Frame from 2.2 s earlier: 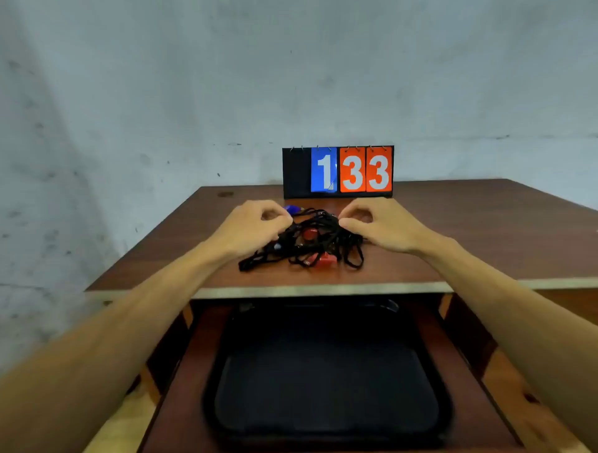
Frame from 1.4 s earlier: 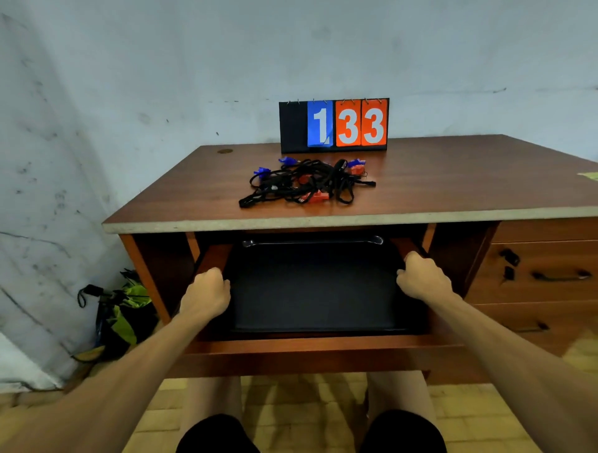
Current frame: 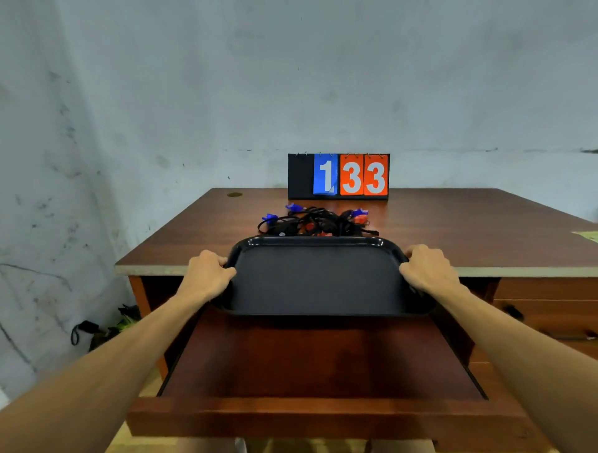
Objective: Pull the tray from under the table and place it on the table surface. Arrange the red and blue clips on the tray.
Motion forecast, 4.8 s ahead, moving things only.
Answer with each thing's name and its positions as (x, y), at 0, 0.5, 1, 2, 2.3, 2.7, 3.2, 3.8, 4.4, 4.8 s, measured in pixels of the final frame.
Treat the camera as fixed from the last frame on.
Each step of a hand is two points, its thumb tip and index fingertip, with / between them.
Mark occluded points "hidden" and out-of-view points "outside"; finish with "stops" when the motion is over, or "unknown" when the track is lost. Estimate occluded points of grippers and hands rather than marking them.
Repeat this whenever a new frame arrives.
black plastic tray: (320, 276) (317, 247) (318, 246) (322, 250) stops
red whistle-shaped clip: (323, 234) hidden hidden (326, 208) (327, 206) (325, 194) (319, 176) (291, 179) (269, 220) (271, 220)
red whistle-shaped clip: (361, 219) (361, 219) (361, 219) (359, 209) (363, 206) (364, 199) (354, 202) (324, 196) (287, 220) (283, 221)
left hand: (227, 269)/(232, 268) (243, 238)/(244, 235) (255, 232)/(253, 218) (326, 209)/(323, 210) (325, 206)/(323, 205) (323, 192)/(322, 195) (312, 171)/(313, 174) (289, 179)/(291, 168) (276, 227)/(274, 218) (277, 226)/(275, 213)
right hand: (408, 267)/(405, 262) (386, 239)/(385, 237) (380, 225)/(387, 227) (362, 213)/(361, 208) (366, 207)/(366, 203) (370, 195)/(369, 193) (359, 198)/(356, 196) (328, 196)/(325, 185) (282, 227)/(282, 216) (284, 226)/(280, 212)

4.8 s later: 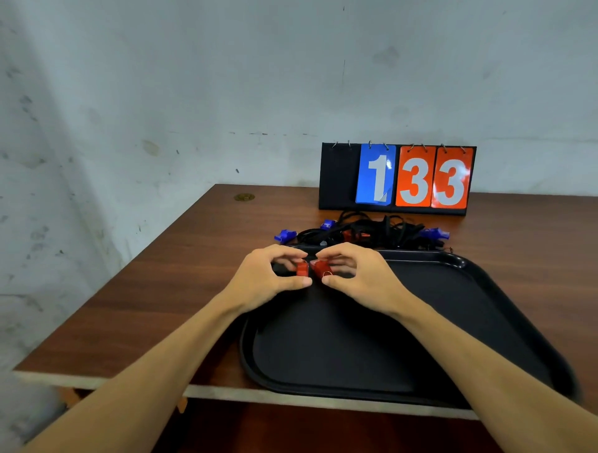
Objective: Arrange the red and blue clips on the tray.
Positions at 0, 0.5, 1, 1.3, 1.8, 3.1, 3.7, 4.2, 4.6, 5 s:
red whistle-shaped clip: (321, 268) (334, 273) (317, 274) stops
blue whistle-shaped clip: (285, 236) (285, 236) (285, 236) (285, 236) (285, 236) (301, 201) (346, 254) (341, 270) (333, 269) (331, 272)
blue whistle-shaped clip: (328, 225) (328, 225) (328, 225) (328, 225) (328, 225) (334, 208) (369, 268) (361, 266) (345, 271) (342, 273)
left hand: (311, 281)/(308, 252) (311, 281)/(309, 260) (312, 286)/(308, 260) (314, 284)/(309, 258) (276, 223)/(283, 222) (299, 205)/(301, 193) (357, 253)/(354, 249) (332, 253)/(336, 247) (316, 275)/(320, 258) (317, 277)/(320, 256)
right hand: (323, 278)/(317, 252) (346, 263)/(324, 256) (319, 277)/(313, 254) (319, 279)/(316, 253) (344, 219)/(336, 215) (339, 215)/(337, 199) (362, 271)/(354, 258) (355, 269)/(351, 246) (335, 272)/(331, 249) (325, 282)/(327, 260)

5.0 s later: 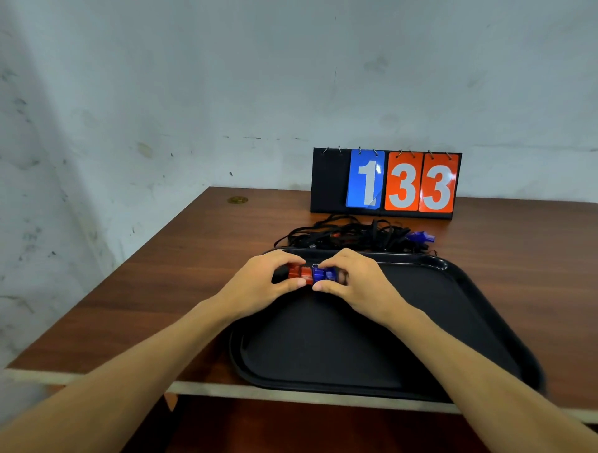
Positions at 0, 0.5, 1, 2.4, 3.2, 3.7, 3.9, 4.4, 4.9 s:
red whistle-shaped clip: (335, 237) (335, 237) (335, 237) (336, 230) (331, 233) (348, 211) (353, 207) (358, 195) (380, 250)
black whistle-shaped clip: hidden hidden hidden hidden hidden (319, 237) (324, 216) (325, 176) (352, 223)
tangled bunch of black ropes: (355, 236) (355, 236) (355, 236) (327, 230) (328, 230) (348, 235) stops
left hand: (305, 279)/(309, 258) (305, 277)/(305, 255) (303, 231)/(310, 235) (321, 216)/(321, 222) (317, 233)/(319, 234) (315, 240)/(316, 234) (328, 220)/(324, 213) (326, 173)/(320, 166) (353, 215)/(351, 209)
right hand: (313, 284)/(315, 262) (313, 280)/(318, 262) (357, 229)/(351, 227) (340, 225)/(335, 220) (325, 231)/(337, 230) (344, 214)/(350, 206) (350, 206)/(352, 199) (358, 194)/(358, 181) (378, 246)/(372, 227)

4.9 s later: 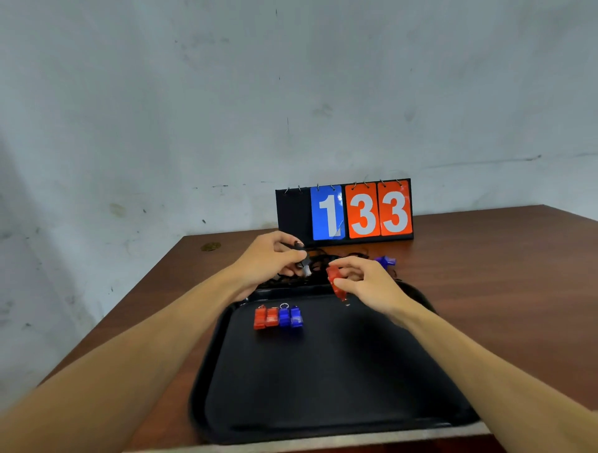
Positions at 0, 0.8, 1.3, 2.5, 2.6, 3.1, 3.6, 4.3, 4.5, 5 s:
red whistle-shaped clip: (336, 282) (340, 313) (346, 302) (325, 313) (322, 311) (320, 312) stops
black whistle-shaped clip: (303, 262) (320, 318) (327, 310) (312, 315) stops
tangled bunch of black ropes: (318, 265) (318, 265) (318, 265) (318, 265) (318, 265) (318, 265) (318, 265) (318, 265) (318, 265) (345, 269)
left hand: (304, 255)/(303, 248) (334, 301)/(326, 291) (332, 316)/(329, 288) (310, 323)/(313, 300) (311, 322)/(312, 301) (308, 325)/(311, 301) (328, 296)/(334, 278) (356, 255)/(357, 251) (354, 263)/(354, 268) (350, 248)/(351, 249)
right hand: (334, 279)/(328, 260) (339, 306)/(334, 289) (341, 303)/(338, 279) (321, 326)/(320, 306) (321, 320)/(317, 305) (321, 320)/(314, 305) (349, 281)/(343, 278) (382, 260)/(372, 255) (386, 264)/(382, 260) (389, 260)/(388, 245)

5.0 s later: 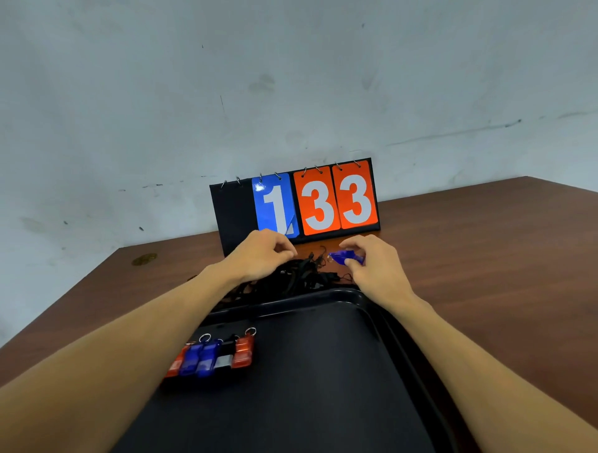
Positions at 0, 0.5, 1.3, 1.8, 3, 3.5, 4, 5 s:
blue whistle-shaped clip: (347, 257) (342, 262) (342, 265) (342, 265) (305, 335) (306, 336) (281, 338) (277, 341)
black whistle-shaped clip: hidden hidden hidden (273, 263) (259, 300) (266, 340) (262, 344) (260, 344)
tangled bunch of black ropes: (290, 278) (292, 275) (277, 280) (265, 280) stops
left hand: (294, 251)/(298, 251) (283, 279)/(290, 260) (284, 253)/(278, 257) (277, 267)/(274, 263) (268, 308)/(261, 294) (277, 364)/(270, 334) (263, 364)/(265, 337) (235, 321)/(246, 310)
right hand: (344, 262)/(342, 242) (339, 266)/(337, 250) (340, 266)/(336, 252) (338, 267)/(335, 252) (303, 333)/(303, 328) (300, 351)/(294, 323) (277, 350)/(270, 323) (293, 329)/(281, 309)

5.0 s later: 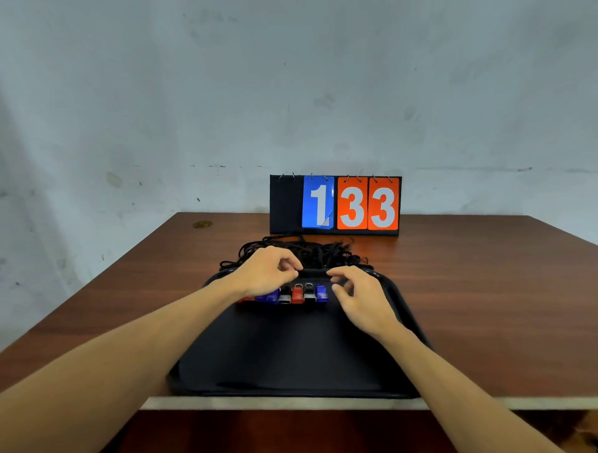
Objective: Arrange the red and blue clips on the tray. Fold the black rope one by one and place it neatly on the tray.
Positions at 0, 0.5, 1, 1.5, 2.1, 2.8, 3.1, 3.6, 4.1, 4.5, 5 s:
black whistle-shaped clip: hidden hidden (354, 258) (353, 238) (314, 241) (334, 290) (329, 292) (330, 292) stops
tangled bunch of black ropes: (304, 253) (304, 253) (304, 253) (295, 251) (284, 252) (298, 253) (298, 253) (298, 253) (298, 253) (298, 253) (310, 253)
left hand: (298, 273)/(304, 268) (308, 244)/(314, 244) (311, 251)/(316, 250) (266, 227)/(275, 230) (254, 248)/(262, 245) (252, 285)/(257, 269) (244, 295)/(253, 281) (246, 300)/(252, 288) (246, 286)/(250, 275) (288, 254)/(296, 255) (301, 236)/(309, 235)
right hand: (335, 286)/(327, 273) (345, 255)/(344, 250) (341, 257)/(345, 254) (348, 239)/(353, 232) (312, 239)/(310, 234) (327, 292)/(323, 281) (320, 300)/(316, 283) (321, 298)/(316, 286) (326, 286)/(325, 274) (352, 252)/(351, 253) (330, 243)/(337, 250)

